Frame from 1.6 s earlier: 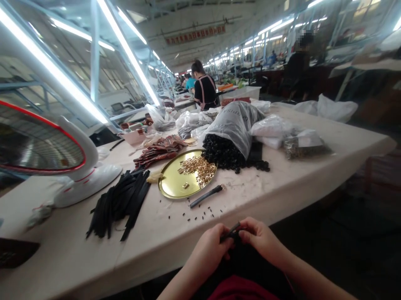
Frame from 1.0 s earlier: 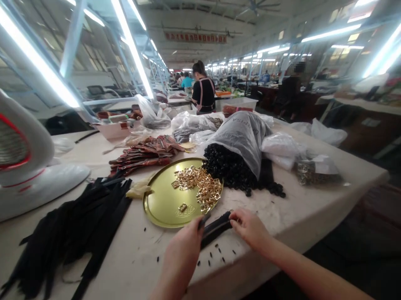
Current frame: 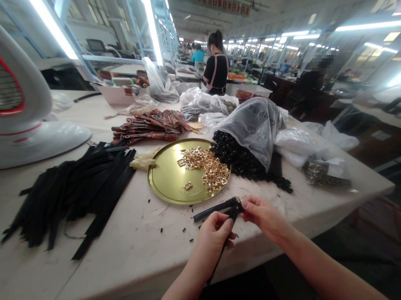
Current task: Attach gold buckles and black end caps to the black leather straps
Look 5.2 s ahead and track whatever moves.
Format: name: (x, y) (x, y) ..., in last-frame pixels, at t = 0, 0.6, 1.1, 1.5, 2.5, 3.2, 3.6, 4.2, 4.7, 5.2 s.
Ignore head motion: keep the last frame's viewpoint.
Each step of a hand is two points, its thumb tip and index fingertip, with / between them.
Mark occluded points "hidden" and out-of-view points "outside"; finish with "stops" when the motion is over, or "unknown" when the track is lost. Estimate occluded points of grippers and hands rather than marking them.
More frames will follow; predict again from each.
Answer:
black leather strap: (224, 239) (235, 244) (223, 217) (201, 203) (211, 208) hidden hidden (236, 216) (237, 231) (240, 241)
gold buckle: hidden hidden hidden hidden (225, 209) (250, 198) (245, 204) (235, 216) (236, 227) (240, 239)
black end cap: (241, 208) (240, 240) hidden hidden hidden hidden hidden hidden hidden hidden
left hand: (234, 220)/(231, 224) (240, 244)/(235, 250) (225, 223)/(221, 208) (201, 196)/(204, 207) (224, 208)/(218, 214) unknown
right hand: (243, 202)/(245, 208) (243, 240)/(244, 234) (225, 223)/(225, 222) (227, 173)/(225, 172) (230, 226)/(224, 220) (257, 206)/(246, 192) unknown

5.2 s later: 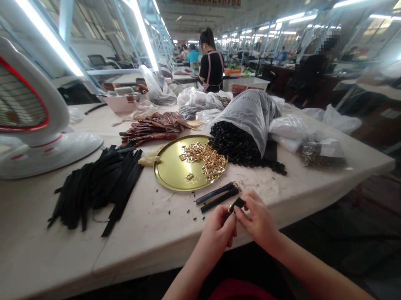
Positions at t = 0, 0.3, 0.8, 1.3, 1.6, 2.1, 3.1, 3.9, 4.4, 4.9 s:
black leather strap: (231, 212) (230, 208) (228, 196) (225, 181) (225, 192) (228, 202) (229, 207) (232, 223) (233, 226) (231, 221)
gold buckle: (231, 210) (226, 205) hidden hidden hidden hidden (233, 200) hidden hidden hidden
black end cap: hidden hidden hidden (235, 170) (234, 183) (231, 199) hidden hidden hidden hidden
left hand: (236, 214)/(233, 219) (232, 210)/(230, 216) (232, 197)/(229, 202) (227, 180)/(225, 186) (230, 193)/(228, 200) (232, 201)/(233, 207) (231, 208)/(227, 209) (234, 228)/(235, 223) (237, 232)/(235, 227) (235, 224)/(233, 218)
right hand: (237, 208)/(238, 211) (237, 210)/(233, 209) (247, 174)/(244, 179) (234, 171)/(236, 174) (237, 180)/(238, 184) (235, 199)/(232, 197) (233, 203)/(237, 203) (235, 218)/(238, 215) (240, 221)/(240, 223) (235, 217)/(239, 215)

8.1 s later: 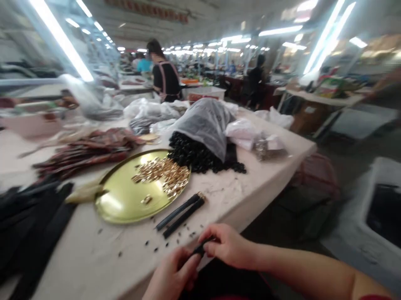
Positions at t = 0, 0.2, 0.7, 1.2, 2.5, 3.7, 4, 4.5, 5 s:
black leather strap: (199, 249) (199, 254) (182, 235) (178, 231) (174, 231) stops
black leather strap: hidden hidden hidden hidden (194, 237) (192, 222) (190, 226) (180, 220) (167, 213)
black end cap: hidden hidden hidden hidden hidden (199, 196) (196, 205) (185, 214) hidden
left hand: (198, 261)/(198, 274) (194, 261)/(196, 272) (181, 239)/(183, 242) (53, 241)/(51, 242) (195, 220)/(201, 216) (194, 224)/(201, 225) (192, 229)/(199, 234) (177, 225)/(181, 223) (168, 220)/(168, 207)
right hand: (206, 253)/(199, 248) (205, 255)/(197, 248) (187, 241)/(183, 233) (192, 221)/(184, 203) (219, 175)/(217, 171) (201, 197)/(203, 195) (197, 208)/(196, 201) (182, 221)/(185, 215) (162, 221)/(161, 222)

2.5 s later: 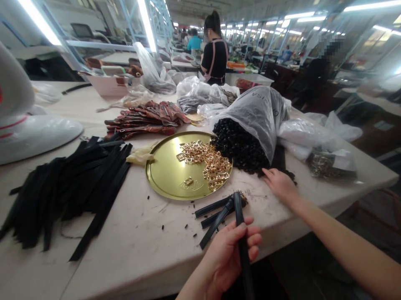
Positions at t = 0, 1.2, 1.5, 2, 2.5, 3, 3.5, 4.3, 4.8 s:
black leather strap: (243, 242) (247, 227) (244, 230) (234, 219) (220, 205) (194, 205) (213, 226) (223, 221) (230, 215)
gold buckle: hidden hidden hidden hidden hidden hidden (222, 206) (235, 216) (235, 197)
black end cap: hidden (259, 201) (255, 210) (241, 214) hidden hidden hidden hidden hidden
left hand: (247, 224)/(250, 219) (253, 232)/(253, 232) (246, 235)/(248, 240) (232, 223)/(231, 220) (220, 213)/(217, 197) (197, 197)/(202, 209) (225, 206)/(223, 209) (235, 221)/(234, 219) (235, 217)/(237, 222)
right hand: (266, 178)/(263, 172) (265, 203)/(262, 200) (259, 216)/(254, 205) (240, 223)/(239, 215) (219, 214)/(213, 212) (220, 178)/(221, 177) (229, 209)/(226, 211) (242, 221)/(236, 212) (241, 195)/(235, 190)

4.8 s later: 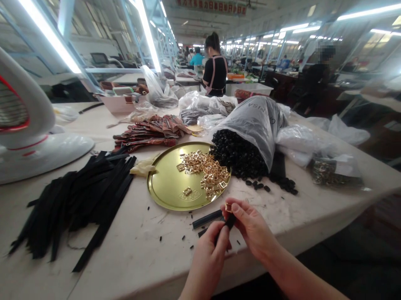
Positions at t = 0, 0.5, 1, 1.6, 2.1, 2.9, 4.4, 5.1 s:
black leather strap: (224, 227) (213, 219) (213, 227) (214, 229) (220, 229) (224, 244) (225, 224) (228, 250)
gold buckle: (229, 208) (225, 215) (225, 224) (230, 219) (224, 224) (227, 240) hidden hidden
black end cap: hidden hidden hidden hidden hidden hidden (237, 210) (236, 243)
left hand: (230, 228)/(232, 234) (223, 217)/(221, 219) (226, 224)/(223, 228) (222, 226)/(222, 230) (223, 234)/(227, 233) (229, 246)/(228, 254) (228, 226)/(228, 232) (237, 253)/(238, 261)
right hand: (235, 206)/(229, 201) (228, 217)/(224, 208) (223, 234)/(220, 217) (234, 222)/(233, 212) (228, 225)/(226, 218) (232, 236)/(234, 241) (238, 209)/(232, 211) (237, 245)/(237, 237)

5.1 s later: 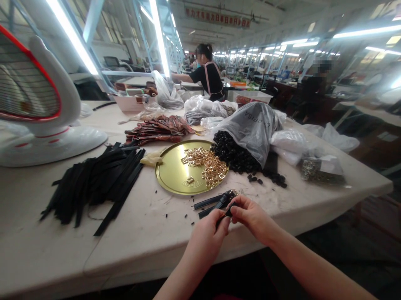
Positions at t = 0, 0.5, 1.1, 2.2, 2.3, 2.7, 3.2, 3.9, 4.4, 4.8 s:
black leather strap: (222, 217) (221, 214) (223, 233) (225, 263) (226, 263) (226, 261) (225, 260) (230, 280) (229, 270) (226, 255)
left hand: (229, 219)/(230, 226) (228, 215)/(228, 217) (226, 241)/(226, 234) (225, 275)/(230, 261) (225, 273)/(230, 257) (222, 265)/(226, 264) (224, 267)/(228, 261) (240, 293)/(240, 282) (228, 279)/(229, 276) (222, 261)/(226, 269)
right hand: (229, 212)/(230, 208) (230, 208)/(225, 208) (234, 234)/(235, 234) (232, 271)/(231, 275) (232, 270)/(231, 274) (233, 262)/(231, 268) (231, 261)/(231, 268) (239, 288)/(222, 265) (237, 272)/(234, 274) (235, 260)/(224, 251)

